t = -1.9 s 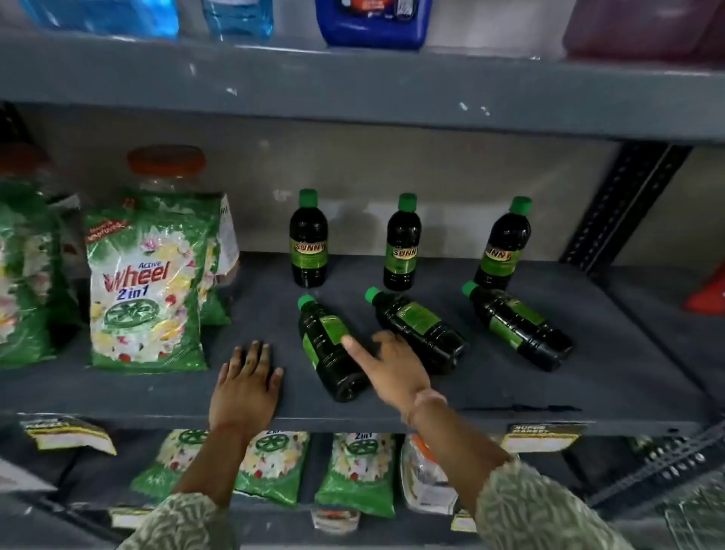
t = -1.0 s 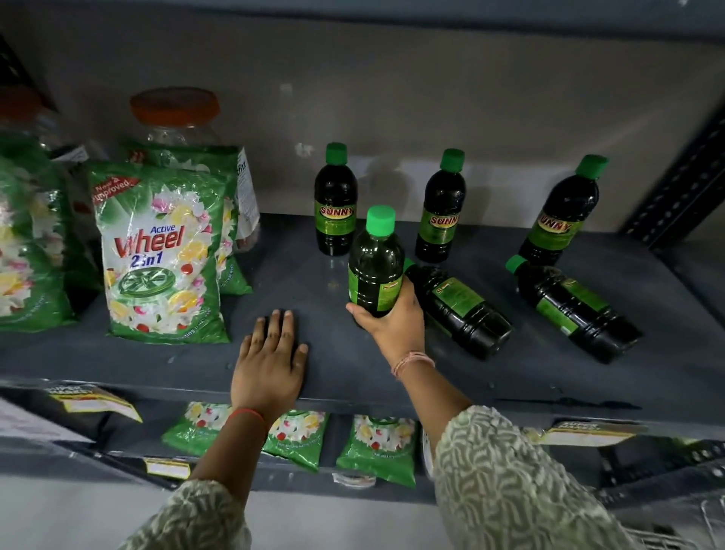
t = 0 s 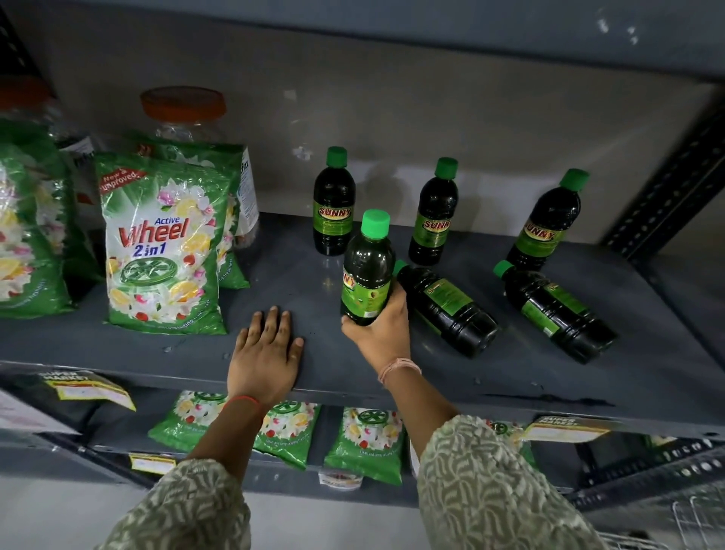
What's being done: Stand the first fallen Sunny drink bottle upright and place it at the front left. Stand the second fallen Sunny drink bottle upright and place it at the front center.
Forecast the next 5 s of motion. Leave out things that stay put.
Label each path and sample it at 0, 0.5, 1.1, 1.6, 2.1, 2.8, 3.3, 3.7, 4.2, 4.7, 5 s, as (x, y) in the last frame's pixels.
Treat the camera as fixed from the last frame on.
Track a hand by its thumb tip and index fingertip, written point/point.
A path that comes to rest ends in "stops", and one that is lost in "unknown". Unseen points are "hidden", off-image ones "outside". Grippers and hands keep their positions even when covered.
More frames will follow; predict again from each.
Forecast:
dark Sunny bottle with green cap: (368, 271) (371, 274) (372, 274) (364, 323) stops
dark Sunny bottle with green cap: (447, 306) (447, 306) (447, 306) (447, 306) (438, 305) (448, 271) (449, 279) stops
left hand: (298, 334)/(284, 304) (298, 335)/(285, 305) (298, 335)/(285, 305) (298, 336)/(285, 306) (314, 330)/(302, 303) stops
right hand: (341, 320)/(382, 281) (355, 326)/(382, 291) (359, 325)/(378, 292) (353, 383)/(373, 342) (422, 332)/(460, 292) (407, 303)/(465, 285) (426, 326)/(460, 297) (422, 332)/(457, 306) (410, 330)/(454, 299) (431, 339)/(448, 302) (427, 339)/(449, 303)

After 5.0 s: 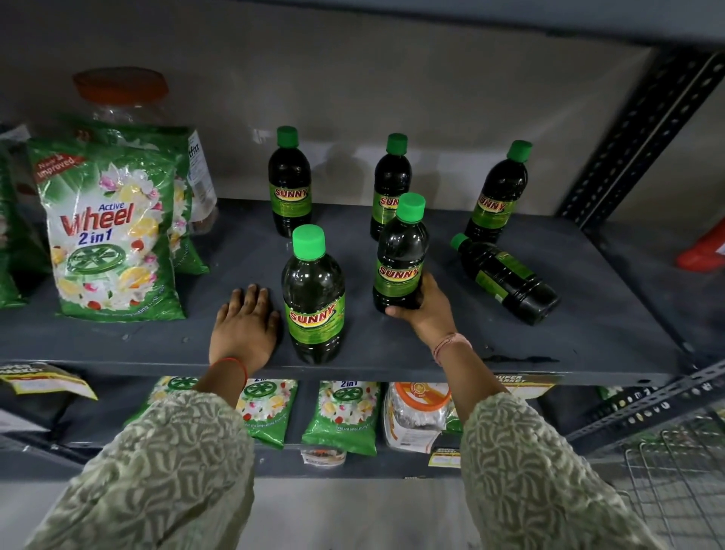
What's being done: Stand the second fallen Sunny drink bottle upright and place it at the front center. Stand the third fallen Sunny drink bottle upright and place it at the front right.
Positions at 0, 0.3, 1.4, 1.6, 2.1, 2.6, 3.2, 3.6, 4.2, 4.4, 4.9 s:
dark Sunny bottle with green cap: (401, 255) (399, 272) (399, 304) stops
dark Sunny bottle with green cap: (507, 279) (507, 279) (507, 279) (499, 275) (492, 247) (482, 255) (480, 253) (475, 258) stops
left hand: (274, 309)/(263, 282) (276, 312)/(265, 283) (276, 322)/(273, 292) stops
right hand: (385, 312)/(406, 276) (383, 326)/(404, 296) (431, 322)/(474, 285) (486, 279)/(517, 262) (461, 265)/(513, 260) (447, 288)/(499, 261) (446, 299)/(490, 272) (443, 302)/(495, 266) (453, 308)/(473, 272) (448, 313)/(474, 275) (452, 312)/(473, 281)

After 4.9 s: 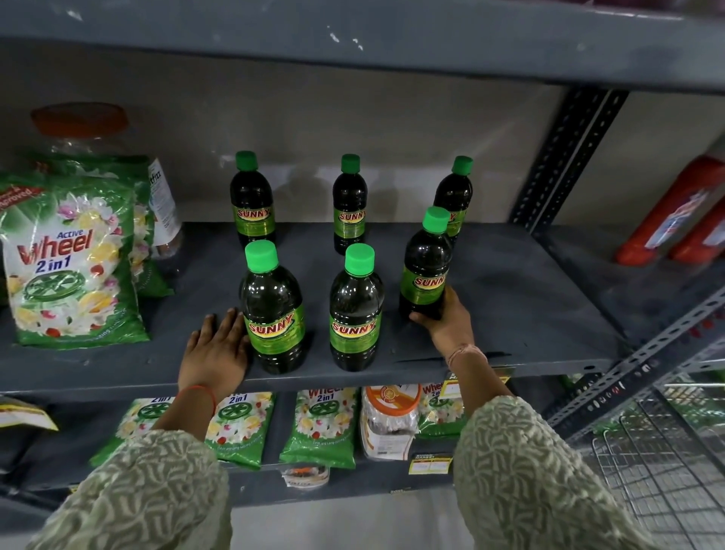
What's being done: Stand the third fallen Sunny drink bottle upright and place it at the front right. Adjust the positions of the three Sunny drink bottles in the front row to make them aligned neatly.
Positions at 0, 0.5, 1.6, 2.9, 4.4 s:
dark Sunny bottle with green cap: (272, 310) (272, 310) (272, 310) (262, 313) (225, 313)
dark Sunny bottle with green cap: (356, 310) (356, 310) (368, 309) (383, 306) (368, 310)
dark Sunny bottle with green cap: (426, 266) (435, 305) (516, 304) stops
left hand: (244, 338)/(239, 308) (214, 345)/(213, 350) (388, 361)/(346, 331) (293, 363)/(240, 335) (260, 366)/(208, 335)
right hand: (410, 316)/(429, 286) (416, 356)/(435, 321) (483, 356)/(510, 325) (370, 363)/(394, 323) (355, 363)/(388, 324)

